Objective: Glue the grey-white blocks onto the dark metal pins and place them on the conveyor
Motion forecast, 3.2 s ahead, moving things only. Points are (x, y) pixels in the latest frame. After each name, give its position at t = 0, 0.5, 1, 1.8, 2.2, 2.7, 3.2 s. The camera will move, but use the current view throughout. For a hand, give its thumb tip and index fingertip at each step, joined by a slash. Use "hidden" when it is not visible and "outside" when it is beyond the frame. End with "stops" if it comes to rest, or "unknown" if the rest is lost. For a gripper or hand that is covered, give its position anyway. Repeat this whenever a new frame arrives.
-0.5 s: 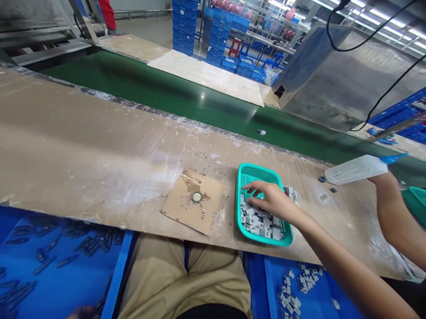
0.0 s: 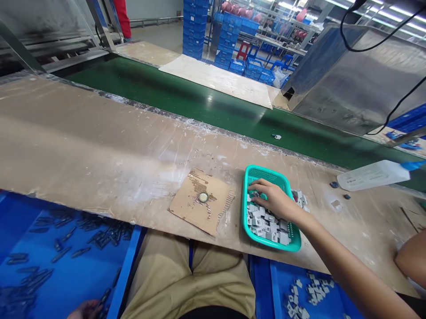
dark metal pin: hidden (88, 285) (150, 250) (186, 230) (201, 232) (219, 232) (222, 230)
grey-white block: hidden (260, 189) (230, 198) (203, 200) (202, 200) (203, 235) (199, 239)
right hand: (253, 197)/(245, 192) (256, 187)/(251, 186) (227, 204)/(226, 195) (203, 202)/(192, 195) (201, 206)/(192, 193) (200, 248)/(194, 227) (198, 252)/(194, 229)

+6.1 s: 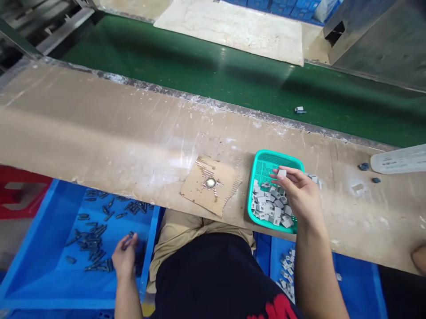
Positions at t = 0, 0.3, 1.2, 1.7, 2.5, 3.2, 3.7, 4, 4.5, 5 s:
dark metal pin: (128, 241) (136, 227) (153, 215) (154, 212) (259, 127) (288, 130) stops
grey-white block: (282, 175) (230, 184) (185, 188) (151, 213) (264, 127) (287, 128) stops
dark metal pin: hidden hidden hidden hidden hidden hidden (142, 246) (130, 241) (157, 215) (141, 218)
grey-white block: hidden hidden hidden hidden hidden hidden (253, 180) (262, 177) (205, 189) (177, 191)
left hand: (136, 234)/(131, 235) (141, 229)/(138, 225) (181, 216)/(178, 213) (187, 226)/(184, 215) (140, 217)/(131, 206) (147, 247)/(149, 243) (143, 250)/(140, 249) (131, 245)/(130, 238) (173, 214)/(174, 209) (175, 216)/(179, 210)
right hand: (276, 176)/(278, 169) (242, 185)/(238, 180) (208, 187)/(203, 178) (197, 221)/(193, 203) (266, 130)/(270, 125) (261, 182)/(257, 175) (259, 188)/(256, 181) (275, 175)/(269, 172) (231, 187)/(230, 179) (206, 185)/(206, 178)

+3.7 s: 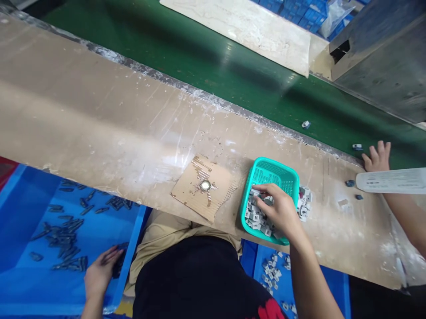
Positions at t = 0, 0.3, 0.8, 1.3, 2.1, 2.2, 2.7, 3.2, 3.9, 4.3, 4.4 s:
dark metal pin: (121, 247) (108, 242) (134, 227) (98, 236) (122, 222) (125, 222) (150, 215) (221, 171) (287, 131) stops
grey-white block: (255, 192) (267, 193) (201, 202) (166, 198) (113, 230) (114, 231) (139, 221) (222, 168) (286, 128) stops
grey-white block: hidden hidden hidden hidden hidden hidden hidden hidden hidden (267, 185) (256, 187)
left hand: (122, 251)/(118, 250) (109, 246)/(109, 238) (161, 218)/(162, 213) (164, 222)/(168, 215) (184, 219)/(183, 198) (186, 220)/(184, 199) (195, 218)/(192, 197) (117, 222)/(104, 213) (122, 244)/(122, 239) (121, 244)/(114, 246) (121, 243)/(115, 244)
right hand: (255, 197)/(252, 189) (274, 187)/(267, 182) (228, 195)/(227, 185) (201, 189)/(201, 181) (190, 214)/(200, 200) (190, 216)/(200, 201) (193, 211)/(204, 195) unknown

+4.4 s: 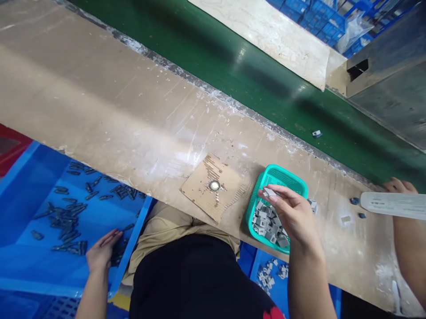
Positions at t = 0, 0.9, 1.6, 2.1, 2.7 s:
dark metal pin: (126, 229) (153, 211) (193, 207) (195, 213) (199, 213)
grey-white block: (269, 192) (212, 187) (206, 208) (205, 213) (209, 214)
left hand: (123, 231)/(117, 232) (152, 211)/(155, 205) (191, 208)/(196, 205) (196, 216)/(199, 213) (199, 216)/(203, 213)
right hand: (270, 195)/(269, 187) (214, 191)/(214, 182) (209, 220)/(219, 206) (209, 223)/(217, 213) (212, 225)/(225, 217)

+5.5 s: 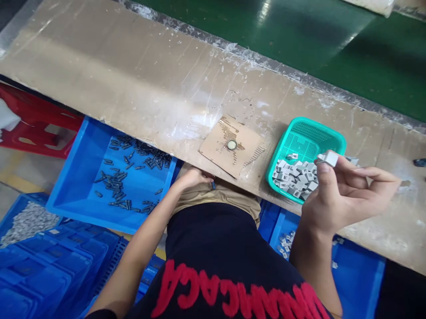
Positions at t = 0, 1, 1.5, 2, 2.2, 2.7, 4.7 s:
dark metal pin: (214, 184) (217, 165) (222, 168) (223, 171) (224, 172) (233, 168) hidden
grey-white block: (331, 159) (239, 164) (234, 167) (232, 171) (234, 171) (243, 165) hidden
left hand: (212, 166)/(211, 167) (217, 173)/(221, 168) (222, 179)/(224, 164) (227, 185)/(227, 171) (228, 185)/(229, 170) (234, 186)/(230, 166) (195, 197)/(198, 195)
right hand: (318, 164)/(359, 174) (237, 176)/(261, 173) (235, 179)/(258, 179) (231, 183)/(254, 183) (233, 181)/(257, 184) (238, 175)/(265, 169) (257, 221)/(245, 212)

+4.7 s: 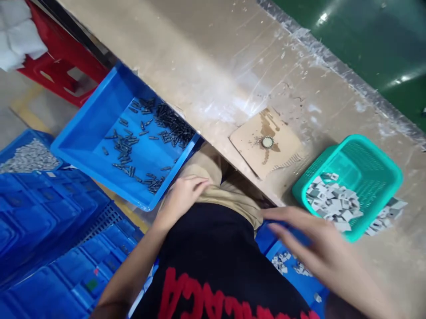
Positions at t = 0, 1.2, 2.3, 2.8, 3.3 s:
left hand: (210, 184)/(212, 183) (237, 228)/(234, 227) (201, 187)/(192, 196) (199, 186)/(189, 193) (199, 184)/(187, 191)
right hand: (280, 231)/(271, 217) (240, 185)/(237, 179) (210, 202)/(204, 188) (202, 204)/(201, 185) (206, 207)/(204, 190)

